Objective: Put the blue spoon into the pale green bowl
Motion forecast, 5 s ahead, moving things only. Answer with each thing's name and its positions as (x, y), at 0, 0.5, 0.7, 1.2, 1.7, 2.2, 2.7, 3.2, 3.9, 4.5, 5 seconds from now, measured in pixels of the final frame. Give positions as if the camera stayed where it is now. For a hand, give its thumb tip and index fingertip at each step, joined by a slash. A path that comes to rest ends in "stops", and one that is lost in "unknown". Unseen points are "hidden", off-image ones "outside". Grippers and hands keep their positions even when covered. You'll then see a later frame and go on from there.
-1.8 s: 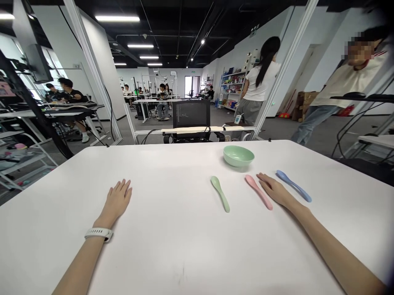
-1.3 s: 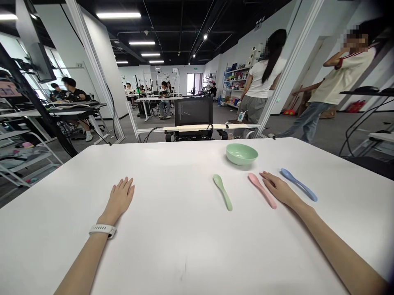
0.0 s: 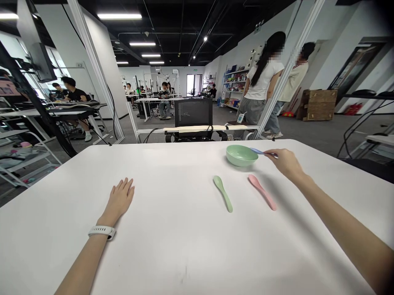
blue plastic spoon: (263, 153) (246, 157) (249, 157) (249, 157) (249, 157) (242, 157) (241, 166) (240, 178) (291, 179) (294, 181) (298, 171)
green plastic spoon: (223, 193) (223, 193) (223, 193) (223, 193) (223, 193) (223, 193) (223, 193) (233, 181) (284, 180) (289, 182) (295, 184)
right hand: (266, 154)/(262, 156) (250, 152)/(245, 154) (265, 153)/(259, 150) (273, 183)/(265, 180) (256, 152)/(253, 152) (242, 157)/(244, 156) unknown

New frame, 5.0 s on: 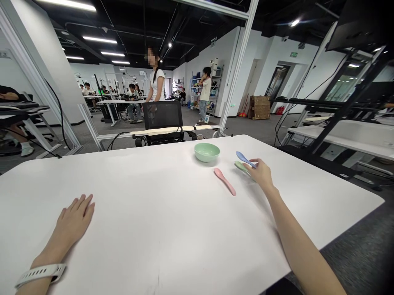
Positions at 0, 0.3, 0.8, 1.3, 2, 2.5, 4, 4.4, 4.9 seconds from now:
blue plastic spoon: (247, 161) (202, 176) (197, 187) (196, 186) (196, 185) (196, 185) (198, 189) stops
right hand: (241, 160)/(247, 163) (204, 178)/(207, 183) (199, 191)/(198, 191) (196, 190)/(196, 192) (195, 188)/(195, 190) (194, 188)/(195, 189) (251, 174)/(251, 176) stops

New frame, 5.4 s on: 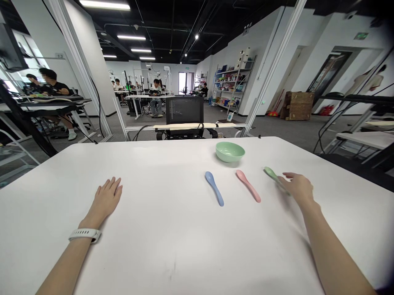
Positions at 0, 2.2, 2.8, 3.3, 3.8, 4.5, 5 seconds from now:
blue plastic spoon: (215, 188) (223, 170) (228, 151) (237, 156) (237, 156) (236, 154) (227, 164)
right hand: (279, 175)/(278, 176) (222, 172)/(219, 168) (231, 150)/(230, 147) (248, 153)/(243, 148) (251, 179)/(245, 176) (234, 149)/(234, 150) (232, 154)/(231, 155)

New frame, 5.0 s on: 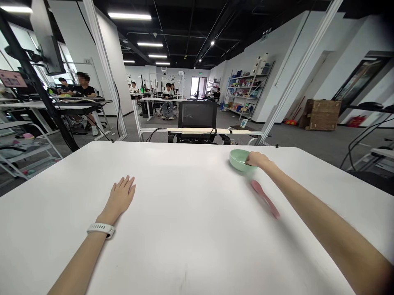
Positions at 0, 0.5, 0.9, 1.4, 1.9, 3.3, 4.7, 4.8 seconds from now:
blue plastic spoon: (241, 173) (229, 183) (219, 193) (220, 193) (220, 193) (221, 196) stops
green plastic spoon: (302, 197) (302, 197) (302, 197) (302, 197) (302, 197) hidden (264, 198) (264, 198)

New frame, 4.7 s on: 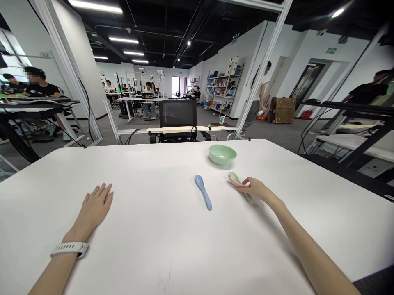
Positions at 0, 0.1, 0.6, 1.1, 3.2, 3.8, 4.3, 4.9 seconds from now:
pink plastic spoon: (239, 184) (239, 184) (253, 173) hidden hidden (272, 183) stops
right hand: (237, 187)/(243, 186) (237, 188)/(243, 186) (248, 178)/(254, 177) unknown

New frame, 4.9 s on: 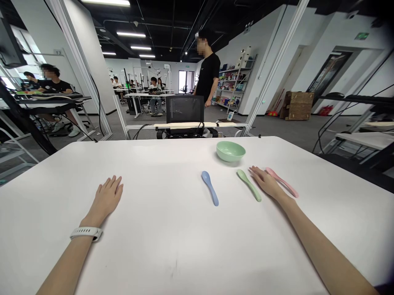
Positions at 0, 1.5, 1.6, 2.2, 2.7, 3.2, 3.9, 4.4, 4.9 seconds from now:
blue plastic spoon: (211, 188) (231, 152) (232, 153) (237, 155) (237, 155) (237, 155) (232, 154) (239, 142) (241, 178)
right hand: (251, 173)/(246, 171) (235, 151)/(233, 147) (233, 151)/(232, 148) (254, 173)/(248, 169) (251, 177)/(243, 174) (241, 148)/(238, 150) (228, 152)/(231, 153) (240, 143)/(238, 144) (239, 183)/(248, 184)

